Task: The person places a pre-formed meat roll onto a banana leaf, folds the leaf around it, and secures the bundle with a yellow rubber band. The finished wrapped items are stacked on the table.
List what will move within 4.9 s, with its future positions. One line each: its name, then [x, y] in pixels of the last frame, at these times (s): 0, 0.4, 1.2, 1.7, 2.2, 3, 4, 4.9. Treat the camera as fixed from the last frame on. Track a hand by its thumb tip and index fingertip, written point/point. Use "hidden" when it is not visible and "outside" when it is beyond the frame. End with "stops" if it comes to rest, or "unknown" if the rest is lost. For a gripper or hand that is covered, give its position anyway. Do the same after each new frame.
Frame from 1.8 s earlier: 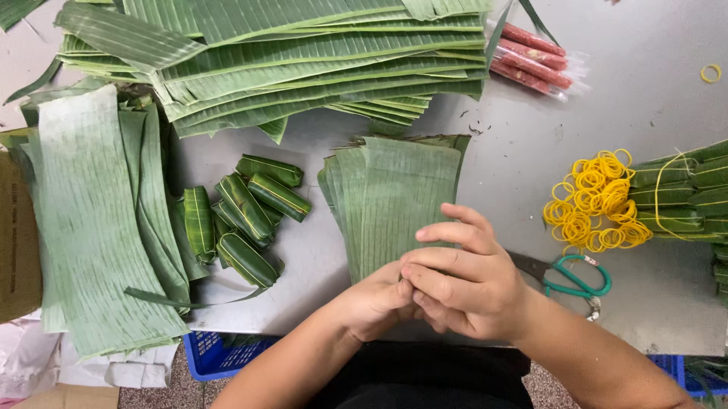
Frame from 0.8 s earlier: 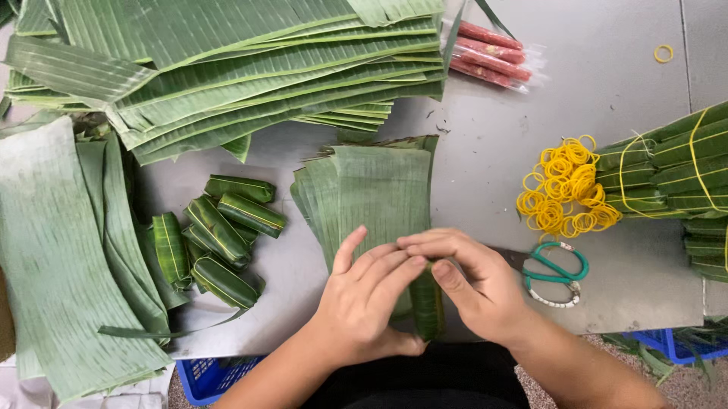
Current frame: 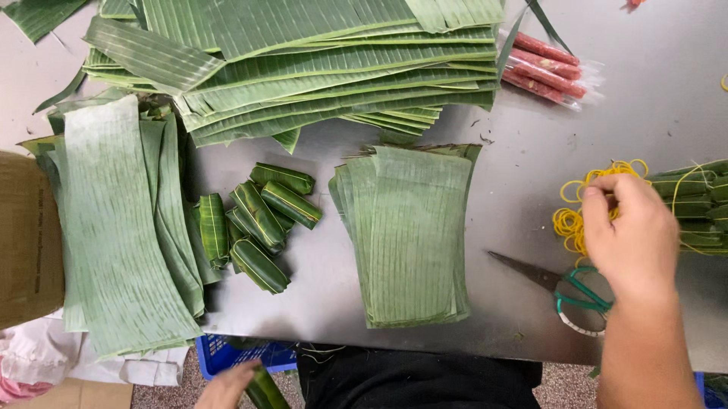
banana leaf parcel: [264, 390] [380, 302] [417, 246] [359, 193] [427, 278] [353, 304] hidden [226, 173]
yellow rubber band: [609, 195] [400, 251] [425, 244] [399, 257] [459, 275] [350, 304] hidden hidden
long banana leaf strip: hidden hidden hidden hidden hidden hidden [289, 205] [245, 221]
left hand: [267, 373]/[225, 337] [380, 364]/[373, 243] [421, 294]/[399, 199] [385, 229]/[372, 170] [446, 315]/[409, 236] [358, 355]/[350, 244] [316, 236]/[329, 212] [279, 237]/[280, 192]
right hand: [587, 191]/[588, 195] [414, 271]/[418, 262] [450, 287]/[445, 288] [436, 330]/[436, 319] [470, 302]/[416, 251] [423, 247]/[409, 245] [371, 339]/[370, 328] [309, 263]/[296, 231]

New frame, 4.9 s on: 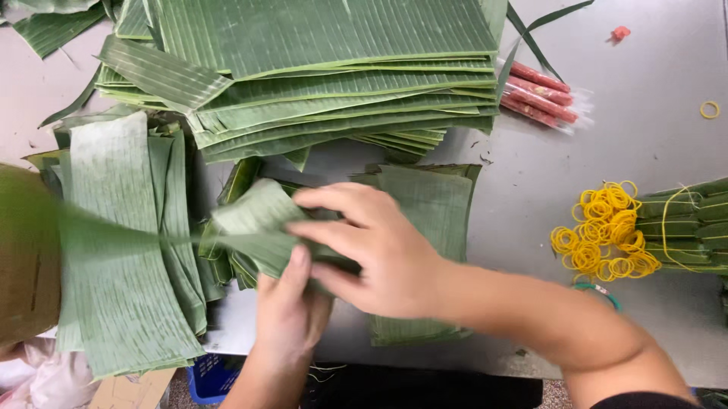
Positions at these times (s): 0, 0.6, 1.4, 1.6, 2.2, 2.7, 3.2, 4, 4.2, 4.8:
long banana leaf strip: [264, 229] [266, 242] [162, 397] [321, 343] [456, 308] [474, 318] [426, 238] [422, 245] [422, 245] [429, 231]
large dark banana leaf: [347, 31] [404, 28] [299, 76] [341, 77] stops
plastic-wrapped pink meat roll: hidden hidden hidden hidden hidden hidden [549, 123] [418, 284] [415, 278] [418, 277]
left hand: [296, 245]/[295, 202] [201, 206]/[231, 179] [163, 316]/[194, 298] [334, 302]/[356, 287] [462, 269]/[469, 279] [470, 306]/[473, 300] [423, 326]/[438, 284] [383, 276]/[382, 274] [379, 281]/[366, 285] [412, 309]/[416, 283]
right hand: [326, 271]/[314, 239] [275, 44]/[273, 35] [333, 127]/[305, 110] [383, 232]/[311, 194] [471, 334]/[468, 279] [505, 216]/[510, 203] [555, 138]/[572, 133] [443, 301]/[435, 299] [452, 282]/[454, 300] [435, 308]/[430, 279]

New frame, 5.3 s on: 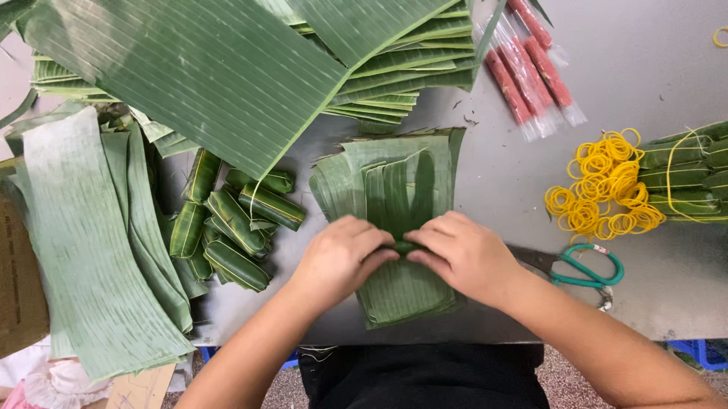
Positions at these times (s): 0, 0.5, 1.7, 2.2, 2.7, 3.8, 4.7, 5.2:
long banana leaf strip: [400, 204] [401, 186] [403, 233] [404, 231] [397, 219] hidden hidden hidden
banana leaf wrapper: [404, 188] [404, 188] [404, 188] [404, 188] [400, 196] [398, 267] [407, 277] [449, 320]
left hand: [393, 257]/[388, 238] [391, 220]/[389, 205] [397, 243]/[390, 232] [396, 254]/[395, 230] [391, 240]/[391, 215] [420, 275]/[413, 237] [421, 324]/[408, 227] [406, 306]/[456, 282]
right hand: [413, 258]/[411, 235] [417, 228]/[403, 205] [417, 250]/[421, 230] [411, 253]/[408, 227] [406, 235]/[401, 207] [427, 241]/[414, 200] [423, 327]/[401, 262] [425, 313]/[426, 298]

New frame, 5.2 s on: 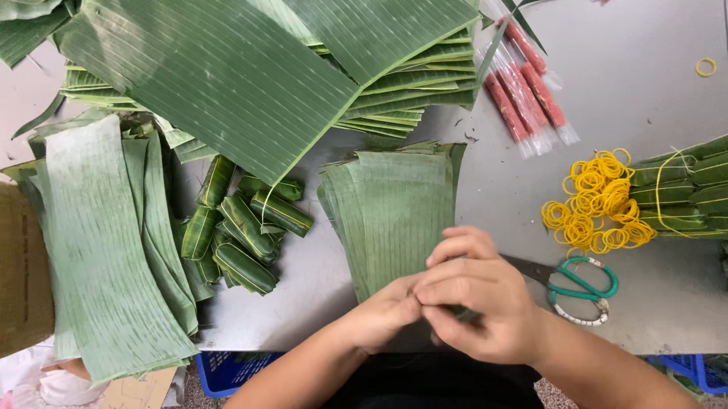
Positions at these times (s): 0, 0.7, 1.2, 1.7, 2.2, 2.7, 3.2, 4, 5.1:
large dark banana leaf: [290, 70] [290, 70] [290, 70] [290, 70] [290, 70] [290, 70] [290, 70] [290, 70] [304, 129]
banana leaf wrapper: [453, 309] [449, 291] [475, 300] [452, 294] [415, 281] [398, 254] [388, 283] [403, 316] hidden
yellow rubber band: hidden hidden hidden [625, 213] [438, 235] [397, 273] [389, 299] [427, 310] hidden
left hand: [409, 307]/[458, 288] [435, 328]/[456, 255] [464, 337]/[471, 251] [448, 348]/[442, 238] [406, 342]/[424, 226] [403, 311]/[384, 208] [417, 305]/[337, 247] [405, 374]/[405, 257] [160, 194]/[186, 175]
right hand: [428, 312]/[429, 298] [464, 275]/[450, 263] [501, 264]/[471, 246] [621, 208]/[622, 204] [440, 268]/[434, 260] [419, 310]/[428, 306] [492, 262]/[435, 248] [423, 273]/[394, 261] [357, 177]/[321, 149]

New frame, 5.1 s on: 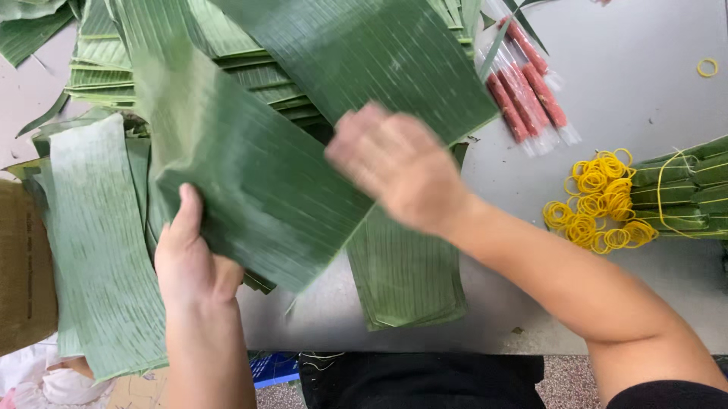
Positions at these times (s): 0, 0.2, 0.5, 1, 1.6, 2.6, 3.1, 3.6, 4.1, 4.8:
large dark banana leaf: [318, 125] [343, 144] [514, 52] [328, 143] [392, 97] [476, 50] [424, 164] [304, 171] [456, 225] [416, 214]
broad torn banana leaf piece: [245, 182] [189, 184] [73, 213] [190, 155] [305, 97] [310, 64] [310, 75] stops
left hand: [177, 186]/[201, 168] [106, 230]/[120, 194] outside/[7, 203] [299, 195]/[300, 170] [346, 187]/[334, 143] [256, 78]/[208, 51] [396, 189]/[408, 179] [312, 187]/[354, 186] [422, 247]/[438, 241] [393, 284]/[424, 268]
right hand: [370, 173]/[336, 144] [414, 155]/[398, 130] [541, 83]/[538, 60] [388, 285]/[349, 272] [462, 159]/[453, 134] [575, 74]/[555, 69] [469, 190]/[453, 174] [517, 208]/[517, 170] [467, 215]/[463, 191] [552, 104]/[564, 106]

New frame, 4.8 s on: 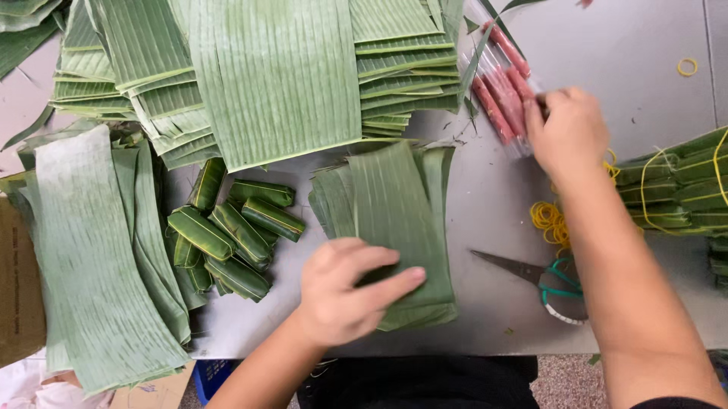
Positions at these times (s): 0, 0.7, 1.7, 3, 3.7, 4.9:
large dark banana leaf: [396, 222] [398, 226] [402, 215] [390, 245] [401, 241] [383, 201]
plastic-wrapped pink meat roll: [523, 91] [393, 260] hidden hidden hidden hidden
left hand: [376, 293]/[405, 277] [370, 260]/[377, 253] [393, 244]/[387, 228] [384, 329]/[397, 303] [401, 266]/[390, 244] [383, 214]/[378, 188]
right hand: [529, 101]/[541, 103] [428, 278]/[422, 272] [415, 262]/[409, 242] [411, 266]/[401, 238] [411, 273]/[406, 247] [403, 213]/[391, 190]

